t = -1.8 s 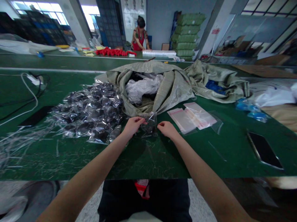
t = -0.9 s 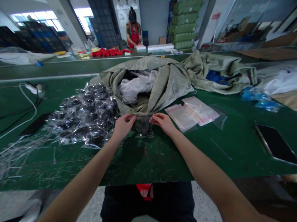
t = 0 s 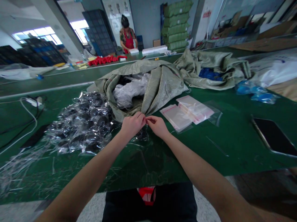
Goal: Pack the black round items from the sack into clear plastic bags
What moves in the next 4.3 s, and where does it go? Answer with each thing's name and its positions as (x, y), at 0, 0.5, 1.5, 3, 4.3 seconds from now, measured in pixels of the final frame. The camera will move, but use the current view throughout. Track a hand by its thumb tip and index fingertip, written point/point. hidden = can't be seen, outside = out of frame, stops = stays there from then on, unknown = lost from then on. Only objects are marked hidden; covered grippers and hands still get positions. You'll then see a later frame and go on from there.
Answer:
black round item in clear plastic bag: (142, 134) (139, 128) (138, 128) (138, 130) (136, 130)
left hand: (144, 119)/(143, 120) (122, 109)/(122, 109) (132, 125)/(132, 126) (129, 125)/(128, 127) (133, 133)/(131, 133)

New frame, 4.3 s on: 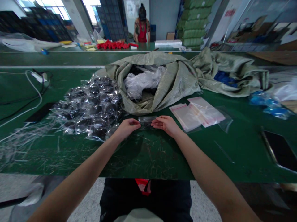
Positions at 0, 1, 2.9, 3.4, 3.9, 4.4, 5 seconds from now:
black round item in clear plastic bag: (146, 123) (144, 123) (144, 125) (143, 123) (147, 121) (99, 76) hidden
right hand: (156, 118)/(156, 120) (155, 119)/(156, 119) (149, 125)/(151, 126) (148, 123)/(153, 121) (152, 120)/(155, 116) (154, 117)/(156, 115) (174, 114)/(176, 112)

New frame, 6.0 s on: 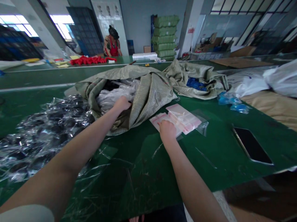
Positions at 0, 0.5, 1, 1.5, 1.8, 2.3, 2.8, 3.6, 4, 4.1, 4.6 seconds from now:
black round item: hidden (126, 138) (133, 135) (133, 135) (133, 135) (133, 135) (133, 135) (133, 135) (133, 135) (133, 135) hidden
clear plastic bag: hidden hidden (168, 115) (159, 106) (135, 118) (123, 118) (120, 117) (120, 117) (117, 115) (117, 114) (114, 112)
left hand: (131, 104)/(125, 101) (130, 142)/(129, 132) (124, 159)/(125, 150) (107, 145)/(110, 143) (121, 127)/(122, 121) (121, 122)/(121, 122) (112, 113)/(111, 114) (118, 117)/(117, 116) (110, 113)/(110, 116) (110, 114)/(109, 117) (107, 114)/(107, 117)
right hand: (159, 124)/(162, 126) (159, 122)/(164, 124) (168, 117)/(169, 119) (165, 110)/(167, 114) (143, 114)/(148, 120) (124, 115)/(125, 114) (124, 108)/(129, 109) (120, 112)/(121, 112) (123, 110)/(123, 108) (121, 111)/(122, 107) (119, 114)/(119, 105)

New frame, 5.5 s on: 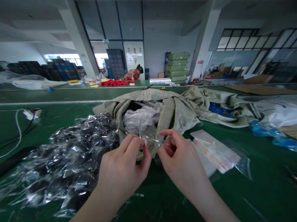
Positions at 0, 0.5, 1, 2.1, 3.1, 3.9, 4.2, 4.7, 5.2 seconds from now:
black round item: hidden hidden hidden (167, 153) (168, 165) (164, 151) (169, 150) stops
clear plastic bag: (151, 139) (151, 153) (150, 158) (152, 151) (153, 152) (155, 156) (155, 158) (157, 157) (154, 158)
left hand: (143, 147)/(143, 150) (143, 145)/(140, 151) (141, 154)/(139, 162) (146, 147)/(144, 146) (148, 149)/(146, 148) (149, 150)/(147, 149) (149, 149)/(147, 149) (152, 152)/(149, 153) (158, 149)/(161, 147)
right hand: (162, 146)/(160, 137) (157, 148)/(161, 159) (158, 158)/(164, 174) (167, 158)/(165, 143) (170, 170)/(170, 153) (175, 145)/(159, 154) (178, 142)/(164, 153) (176, 145)/(163, 147) (175, 142)/(163, 146)

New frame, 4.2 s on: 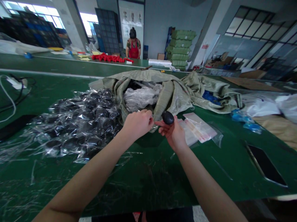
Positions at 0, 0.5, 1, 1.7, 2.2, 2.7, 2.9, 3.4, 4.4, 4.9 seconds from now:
black round item: (168, 118) (166, 118) (167, 118) (164, 118) (162, 119) (161, 119) (162, 115) (167, 115) (163, 118) (160, 120)
clear plastic bag: (155, 125) (157, 124) (155, 125) (152, 125) (156, 126) (159, 127) (164, 128) (161, 124) (159, 121) (158, 123)
left hand: (151, 118)/(148, 119) (153, 121)/(150, 122) (160, 117)/(162, 117) (152, 114)/(153, 115) (159, 118)/(160, 119) (158, 119)/(155, 121) (161, 130)/(157, 133) (163, 127)/(155, 128) (155, 119)/(154, 123) (154, 118)/(153, 122)
right hand: (175, 114)/(162, 122) (174, 116)/(162, 118) (172, 114)/(163, 117) (171, 115)/(159, 118) (167, 118)/(160, 123) (163, 118)/(161, 122) (168, 115)/(164, 122) (175, 113)/(162, 116) unknown

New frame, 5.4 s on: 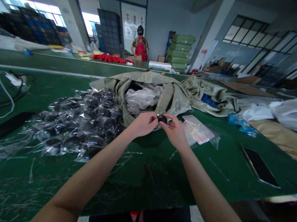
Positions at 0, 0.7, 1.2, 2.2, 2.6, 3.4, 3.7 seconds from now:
clear plastic bag: (160, 121) (159, 121) (159, 119) (152, 111) (153, 112) (157, 119) (156, 123)
left hand: (157, 120)/(155, 124) (156, 120)/(154, 124) (153, 117)/(151, 121) (143, 108)/(142, 113) (145, 110)/(143, 115) (155, 121)/(154, 123) (151, 119)/(149, 120)
right hand: (161, 123)/(163, 116) (163, 120)/(162, 117) (166, 115)/(168, 110) (157, 106)/(159, 100) (155, 105)/(157, 99) (161, 115)/(160, 107) (161, 119)/(162, 114)

